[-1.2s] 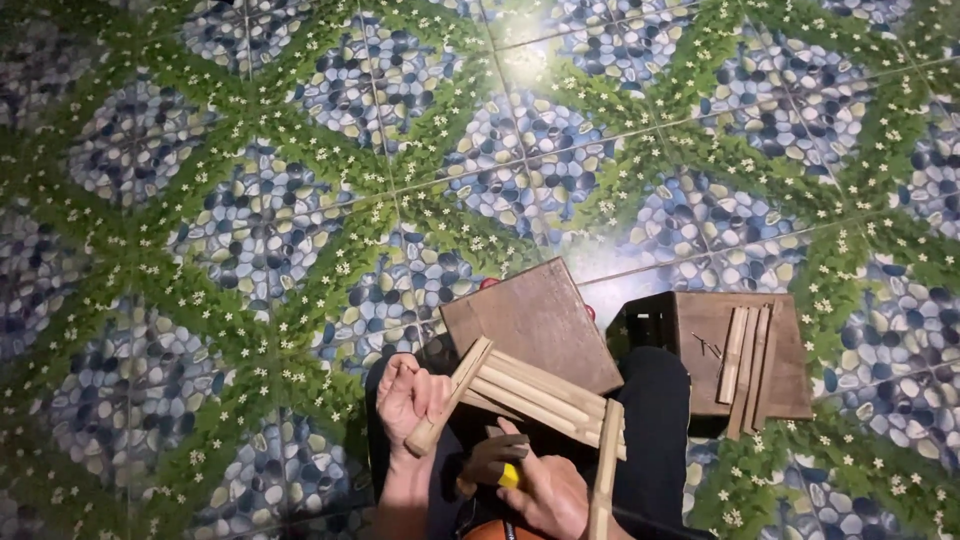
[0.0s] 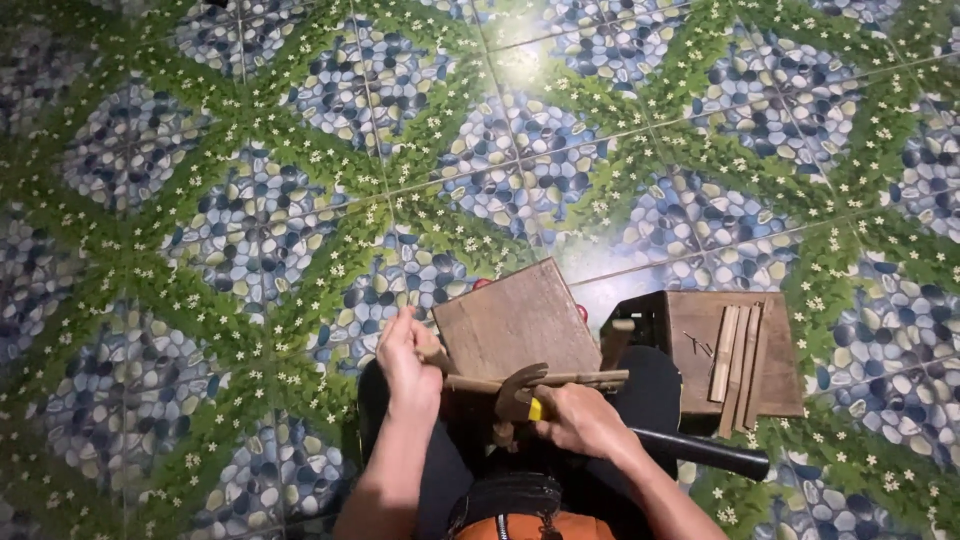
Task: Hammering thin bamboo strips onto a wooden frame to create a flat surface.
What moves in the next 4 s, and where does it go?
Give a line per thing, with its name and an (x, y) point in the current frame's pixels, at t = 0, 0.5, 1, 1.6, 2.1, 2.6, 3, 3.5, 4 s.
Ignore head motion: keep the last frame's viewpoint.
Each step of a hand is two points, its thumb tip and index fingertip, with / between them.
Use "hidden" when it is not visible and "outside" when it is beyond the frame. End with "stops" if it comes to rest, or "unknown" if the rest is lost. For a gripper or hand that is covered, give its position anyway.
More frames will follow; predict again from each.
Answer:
claw hammer with yellow and black handle: (593, 428) (594, 444) (651, 428) (638, 443) (634, 459) (622, 439) (621, 451) (658, 435) (639, 427)
wooden frame with bamboo slats: (525, 381) (517, 359) (511, 362) (508, 370) (499, 368) stops
left hand: (407, 309)/(414, 310) (401, 272)/(410, 291) (405, 289)/(410, 291) (526, 371)/(526, 373) (517, 346)/(518, 344) (515, 326)/(513, 330) (517, 316)/(514, 320) (547, 345)/(548, 344) (546, 338)/(551, 342)
right hand: (544, 424)/(548, 414) (546, 437)/(546, 405) (613, 414)/(639, 384) (602, 423)/(617, 424) (603, 435)/(611, 434) (594, 409)/(601, 408) (590, 422)/(589, 409) (634, 396)/(633, 384) (614, 388)/(623, 383)

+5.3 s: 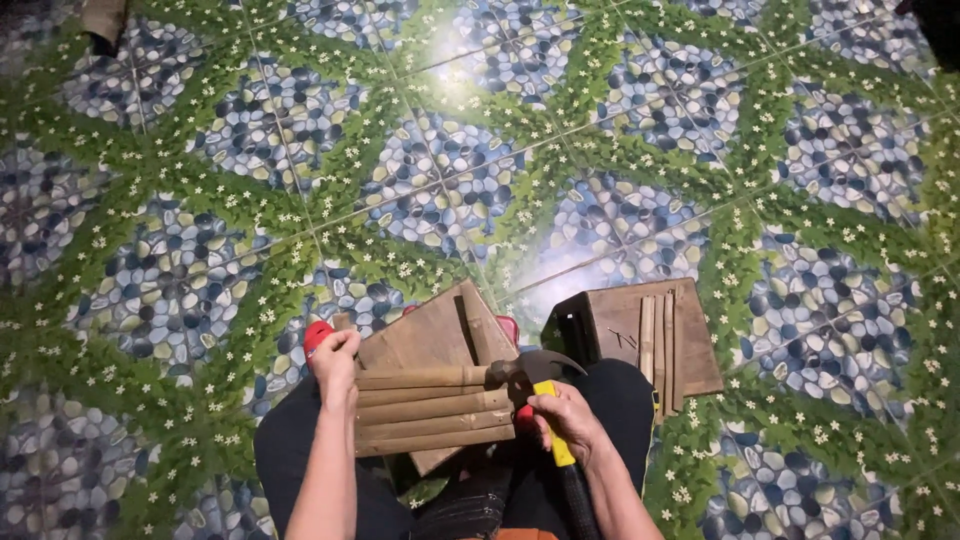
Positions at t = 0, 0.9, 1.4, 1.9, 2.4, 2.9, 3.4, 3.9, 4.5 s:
claw hammer with yellow and black handle: (558, 436) (560, 436) (553, 444) (547, 436) (551, 432) (543, 434) (542, 436) (538, 431) (535, 422)
wooden frame with bamboo slats: (429, 399) (411, 361) (421, 394) (413, 395) (420, 367) (397, 358) (417, 391) (417, 382) (414, 379)
left hand: (357, 335)/(354, 331) (327, 382)/(330, 382) (389, 503)/(376, 508) (349, 474)/(350, 453) (343, 397)/(341, 399) (341, 404)/(340, 405) (461, 518)/(455, 513) (347, 418)/(342, 418) (341, 423)/(333, 423)
right hand: (528, 402)/(537, 405) (529, 402)/(513, 383) (524, 402)/(511, 369) (519, 401)/(525, 402) (523, 398)/(530, 397) (514, 400)/(521, 397) (510, 401)/(524, 413) (506, 387)/(505, 394) (506, 372)/(498, 373)

